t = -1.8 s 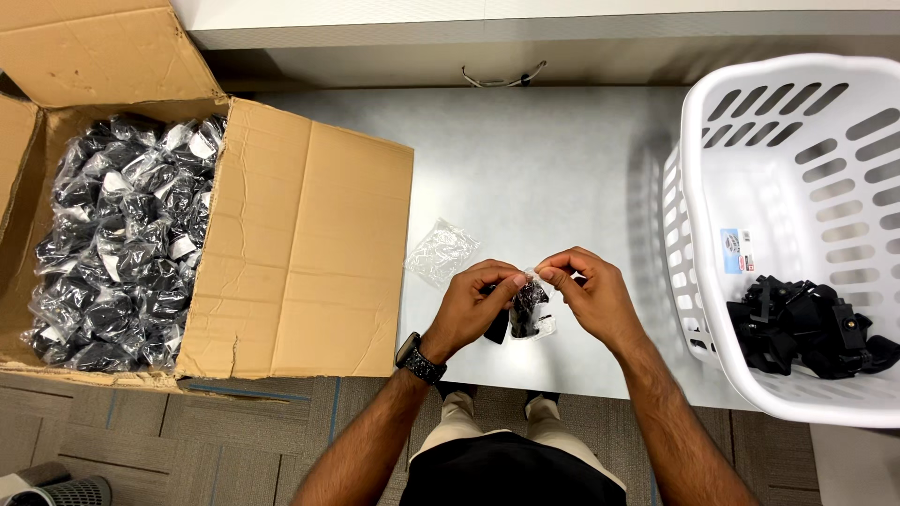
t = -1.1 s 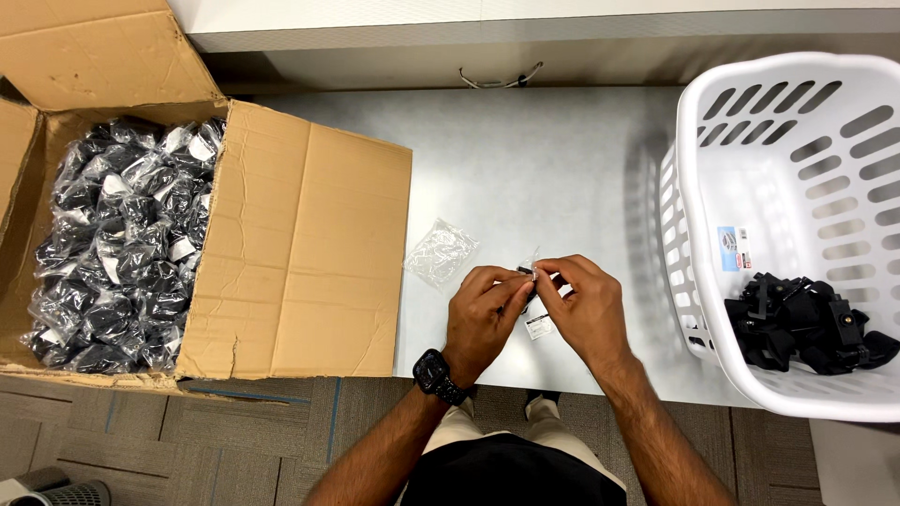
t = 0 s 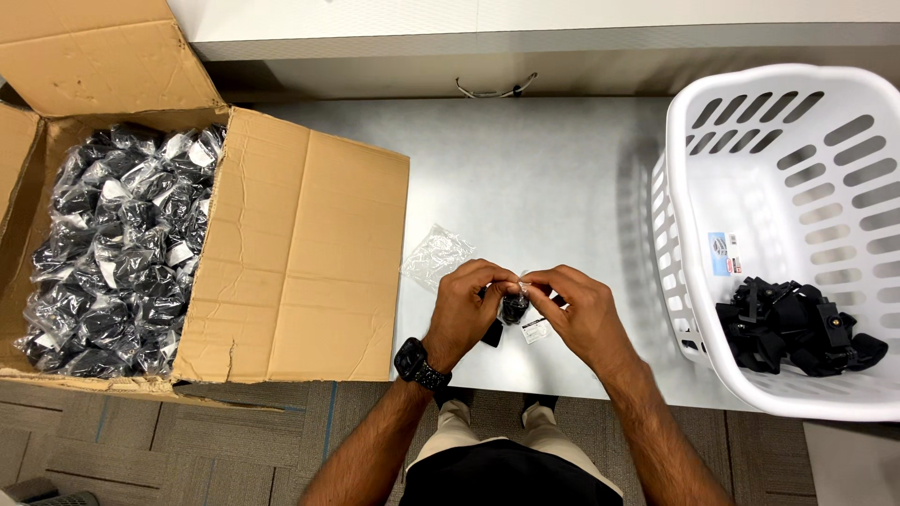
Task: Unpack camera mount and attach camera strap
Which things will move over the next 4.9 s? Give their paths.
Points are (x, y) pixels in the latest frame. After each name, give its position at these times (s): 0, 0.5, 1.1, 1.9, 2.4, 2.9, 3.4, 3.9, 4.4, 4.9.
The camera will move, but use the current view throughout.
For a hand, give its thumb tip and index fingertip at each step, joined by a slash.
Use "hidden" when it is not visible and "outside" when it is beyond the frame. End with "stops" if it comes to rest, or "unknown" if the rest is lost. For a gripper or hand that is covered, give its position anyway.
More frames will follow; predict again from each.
black clamp camera mount: (513, 305) (518, 300) (516, 301) (518, 300) (519, 298) (523, 297) (519, 297) (518, 298) (517, 294) (517, 285)
clear plastic bag: (516, 298) (520, 294) (521, 292) (521, 293) (522, 291) (526, 290) (521, 290) (520, 291) (519, 289) (518, 279)

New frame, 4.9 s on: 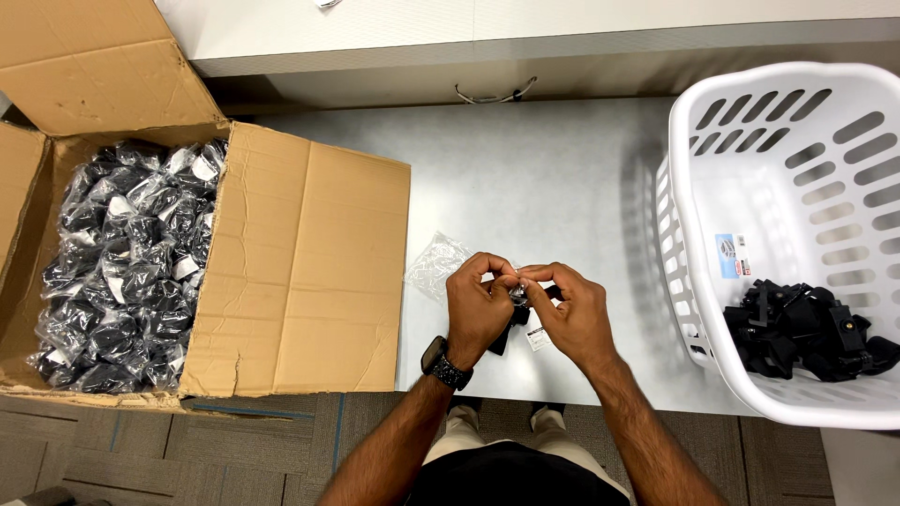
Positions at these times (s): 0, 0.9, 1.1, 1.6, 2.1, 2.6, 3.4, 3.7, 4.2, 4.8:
black clamp camera mount: (517, 295) (519, 285) (523, 286) (513, 304) (517, 305) (532, 283) (516, 283) (509, 282) (514, 295) (538, 307)
clear plastic bag: (519, 290) (528, 283) (540, 285) (545, 317) (542, 318) (550, 289) (526, 287) (524, 286) (520, 304) (496, 287)
left hand: (511, 272)/(513, 277) (534, 305)/(532, 282) (530, 306)/(526, 298) (528, 323)/(524, 291) (527, 327)/(528, 287) (500, 288)/(495, 263) (477, 261)/(483, 260) (470, 250)/(477, 251) (482, 252)/(487, 253) (443, 241)/(452, 242)
right hand: (525, 282)/(522, 282) (561, 270)/(558, 266) (575, 273)/(570, 256) (577, 286)/(562, 318) (560, 311)/(543, 289) (573, 296)/(566, 272) (558, 299)/(549, 275) (552, 304)/(550, 279) (544, 312)/(540, 305) (572, 324)/(567, 318)

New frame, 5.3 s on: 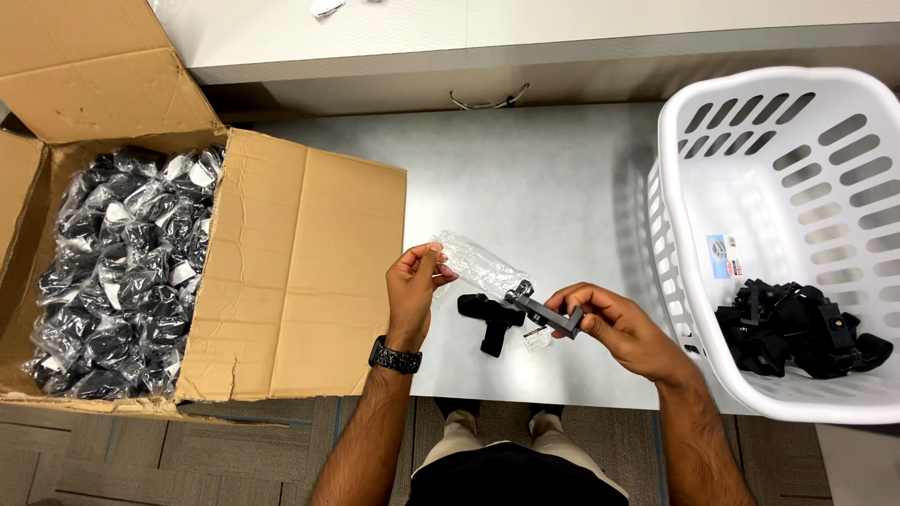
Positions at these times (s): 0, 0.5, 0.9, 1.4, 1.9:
black clamp camera mount: (544, 311) (570, 283) (554, 283) (508, 292) (518, 299)
clear plastic bag: (481, 267) (425, 252) (422, 260) stops
left hand: (436, 249)/(440, 248) (403, 276)/(404, 277) (441, 293)/(435, 284) (510, 297)/(501, 252) (528, 319)/(514, 272)
right hand: (577, 316)/(566, 323) (598, 298)/(590, 291) (580, 294)/(569, 290) (534, 327)/(529, 290) (540, 319)/(546, 285)

